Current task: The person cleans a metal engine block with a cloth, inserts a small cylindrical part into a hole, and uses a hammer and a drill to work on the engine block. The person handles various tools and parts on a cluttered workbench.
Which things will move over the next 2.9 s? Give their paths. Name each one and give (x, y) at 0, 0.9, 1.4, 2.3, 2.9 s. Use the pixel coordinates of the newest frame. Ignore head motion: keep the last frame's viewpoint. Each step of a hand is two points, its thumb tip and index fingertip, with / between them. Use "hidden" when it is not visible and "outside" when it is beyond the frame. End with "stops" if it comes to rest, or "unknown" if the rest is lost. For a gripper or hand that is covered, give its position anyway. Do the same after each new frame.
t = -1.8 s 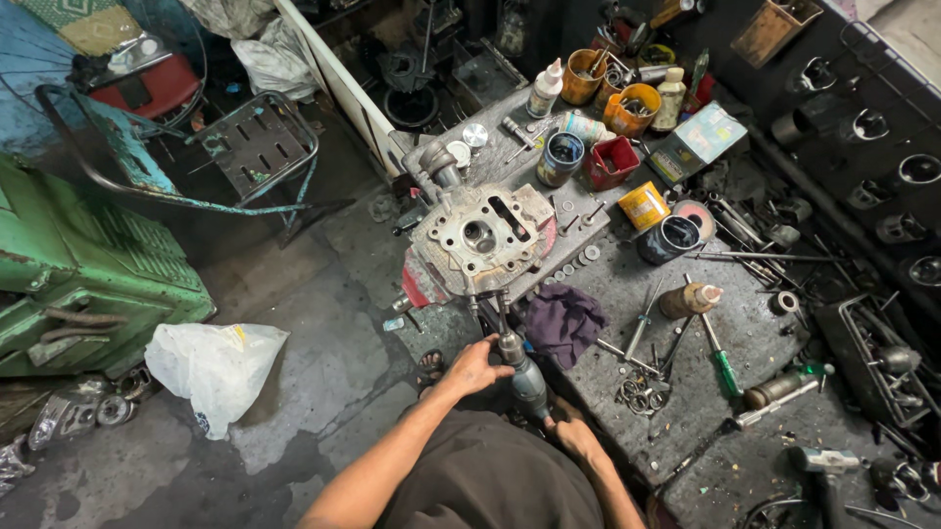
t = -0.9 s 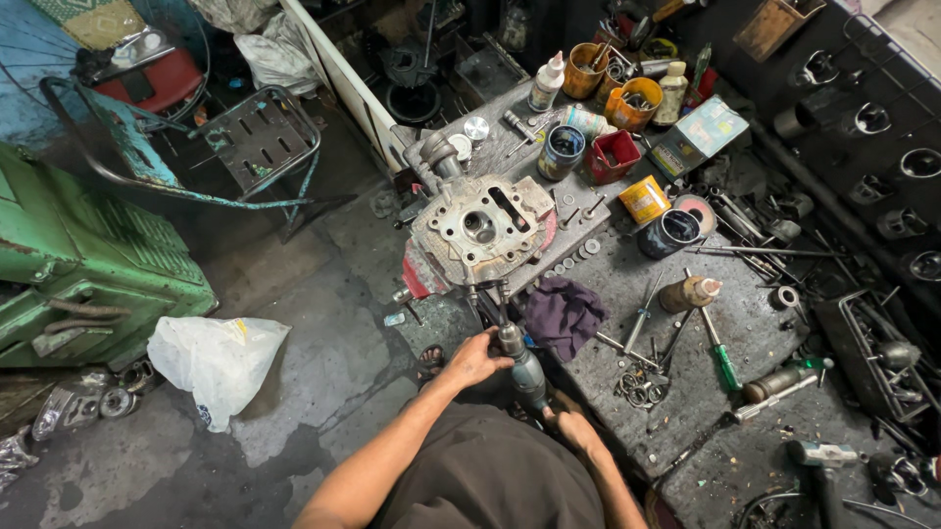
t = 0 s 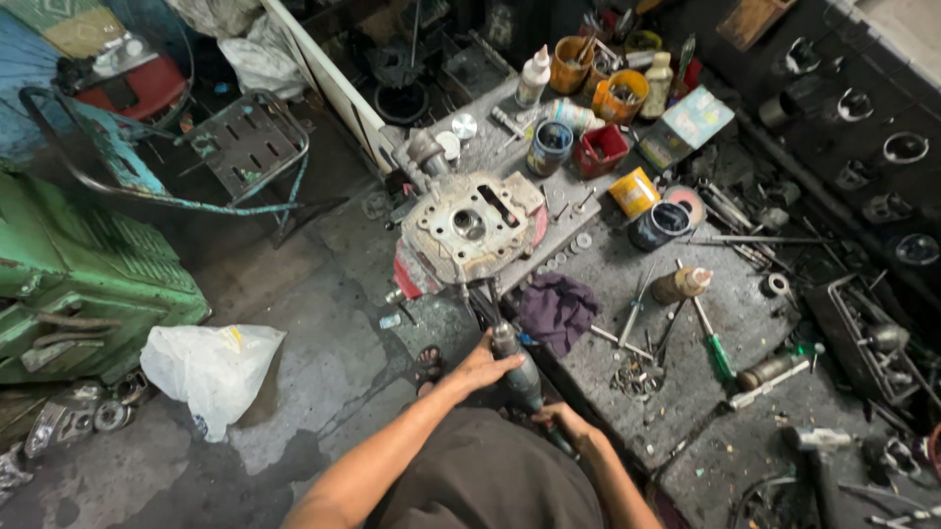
right hand: (535, 407)/(526, 417) (531, 414)/(527, 421) (534, 409)/(526, 418) (525, 410)/(522, 413) (527, 413)/(519, 395)

